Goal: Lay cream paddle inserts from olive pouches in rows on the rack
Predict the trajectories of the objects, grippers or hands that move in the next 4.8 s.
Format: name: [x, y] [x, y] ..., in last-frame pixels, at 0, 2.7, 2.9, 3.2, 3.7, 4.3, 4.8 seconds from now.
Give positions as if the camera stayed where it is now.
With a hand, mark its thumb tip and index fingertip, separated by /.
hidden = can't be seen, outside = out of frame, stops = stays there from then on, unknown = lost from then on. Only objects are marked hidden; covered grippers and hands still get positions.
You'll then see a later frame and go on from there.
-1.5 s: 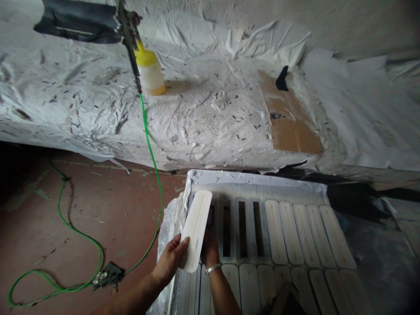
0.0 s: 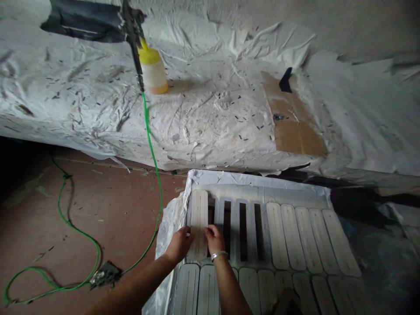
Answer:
cream paddle insert with olive pouch: [198, 224] [199, 233] stops
cream paddle insert with olive pouch: hidden outside outside outside outside [192, 265] [202, 234]
left hand: [192, 235]/[192, 238] [195, 228]/[207, 215] [192, 242]/[206, 226] [206, 267]/[216, 245] [243, 298]/[248, 276] unknown
right hand: [205, 228]/[204, 228] [238, 305]/[240, 297] outside outside [296, 301]/[283, 283] [216, 230]/[216, 227] [217, 216]/[213, 214]

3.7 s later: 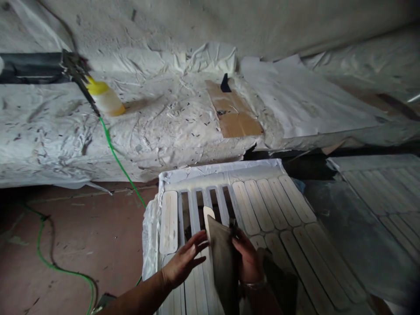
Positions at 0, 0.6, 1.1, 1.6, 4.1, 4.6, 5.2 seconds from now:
cream paddle insert with olive pouch: [219, 258] [167, 246] [173, 219] [192, 217] [186, 218] stops
cream paddle insert with olive pouch: [279, 282] [279, 282] [279, 282] [279, 282] [259, 294] [271, 300] [225, 240]
right hand: [233, 235]/[228, 229] [186, 214]/[188, 212] [189, 204]/[187, 204] [193, 210]/[191, 215] [256, 306]/[263, 295] [262, 297]/[266, 286] [228, 232]/[228, 243]

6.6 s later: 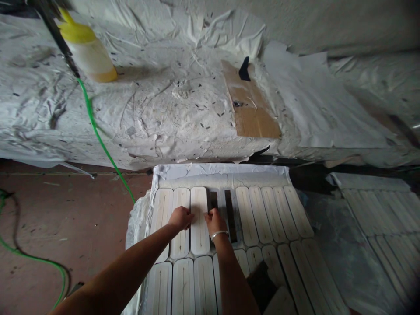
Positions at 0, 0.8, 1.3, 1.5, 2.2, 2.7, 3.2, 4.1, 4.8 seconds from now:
cream paddle insert with olive pouch: [268, 290] [268, 290] [268, 290] [268, 290] [259, 305] outside [230, 281] [227, 219] [215, 221]
left hand: [193, 216]/[191, 222] [193, 216]/[188, 218] [193, 216]/[188, 218] [193, 214]/[193, 204] [201, 227]/[200, 204] outside/[264, 311] [244, 286]/[248, 284] [229, 222]/[222, 221] [209, 192]/[210, 189]
right hand: [206, 214]/[207, 215] [205, 214]/[206, 217] [205, 215]/[206, 216] [205, 214]/[207, 215] [244, 299]/[257, 302] outside [253, 310]/[247, 277] [227, 240]/[245, 231] [226, 237]/[226, 227]

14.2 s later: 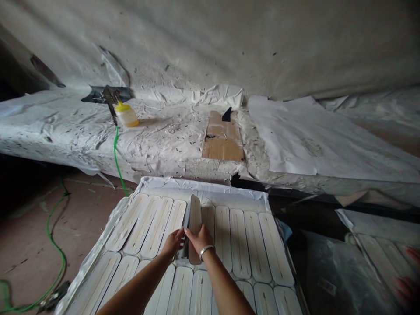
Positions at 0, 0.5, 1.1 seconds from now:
right hand: [187, 230]/[198, 226] [192, 237]/[194, 232] [194, 244]/[193, 244]

